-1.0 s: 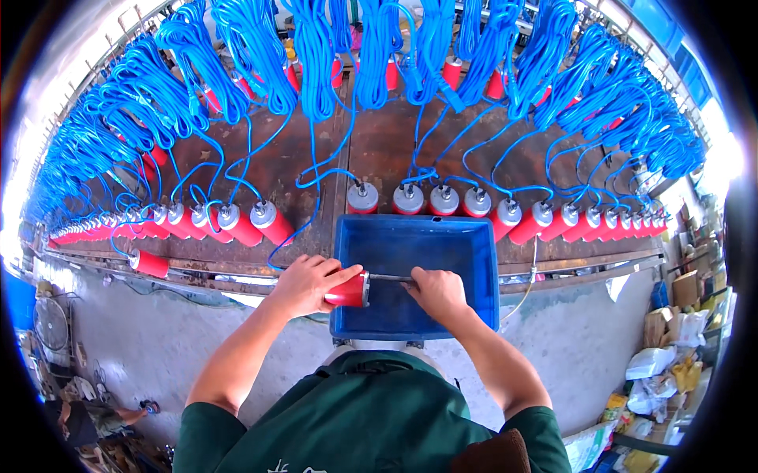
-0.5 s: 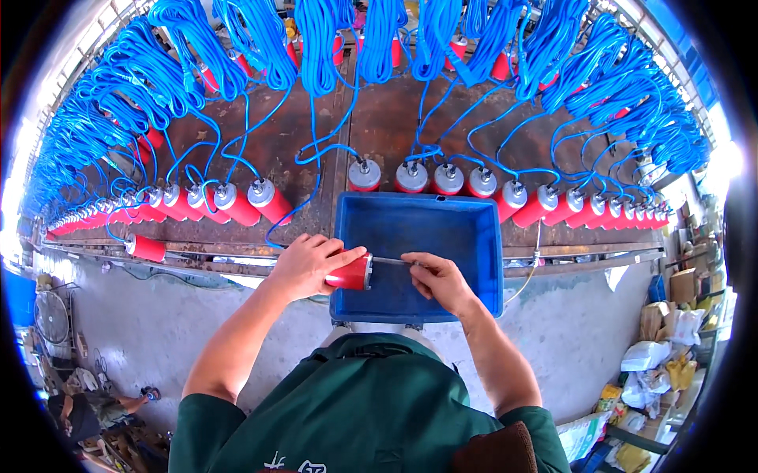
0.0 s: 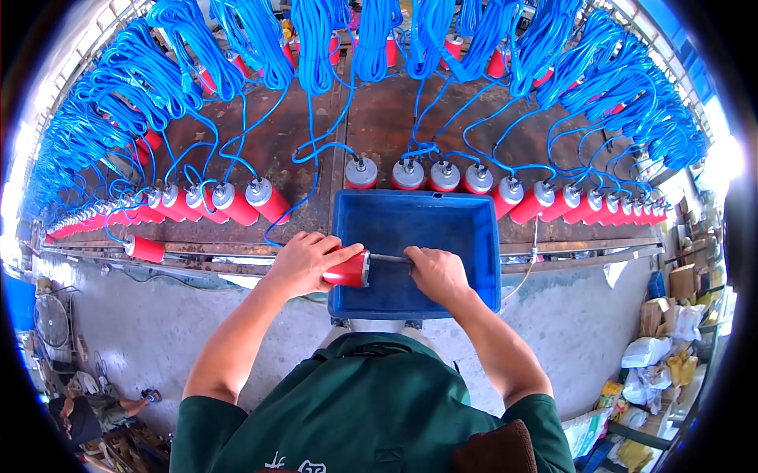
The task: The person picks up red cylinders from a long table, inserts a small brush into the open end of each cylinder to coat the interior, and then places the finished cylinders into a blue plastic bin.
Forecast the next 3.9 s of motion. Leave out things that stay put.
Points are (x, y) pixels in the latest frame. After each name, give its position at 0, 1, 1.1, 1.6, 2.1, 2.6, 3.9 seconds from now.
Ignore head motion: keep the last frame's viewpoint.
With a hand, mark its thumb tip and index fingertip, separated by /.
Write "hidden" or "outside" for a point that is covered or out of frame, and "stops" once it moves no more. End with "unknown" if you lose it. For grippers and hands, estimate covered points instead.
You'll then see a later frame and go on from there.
red cylinder with blue cable: (343, 268) (345, 268) (346, 268) (346, 270) (346, 270) (350, 270) (309, 198)
thin metal brush tool: (394, 259) (385, 258) (385, 259) (384, 260) (384, 261) (385, 252) (470, 303)
left hand: (327, 286)/(360, 246) (328, 287)/(361, 248) (328, 287)/(363, 247) (329, 287)/(362, 247) (330, 288)/(363, 248) (332, 287)/(368, 248) (323, 195)/(297, 173)
right hand: (412, 267)/(411, 252) (382, 265)/(389, 259) (382, 263)/(389, 259) (377, 266)/(387, 259) (385, 268)/(388, 257) (371, 259)/(379, 243) (456, 286)/(454, 283)

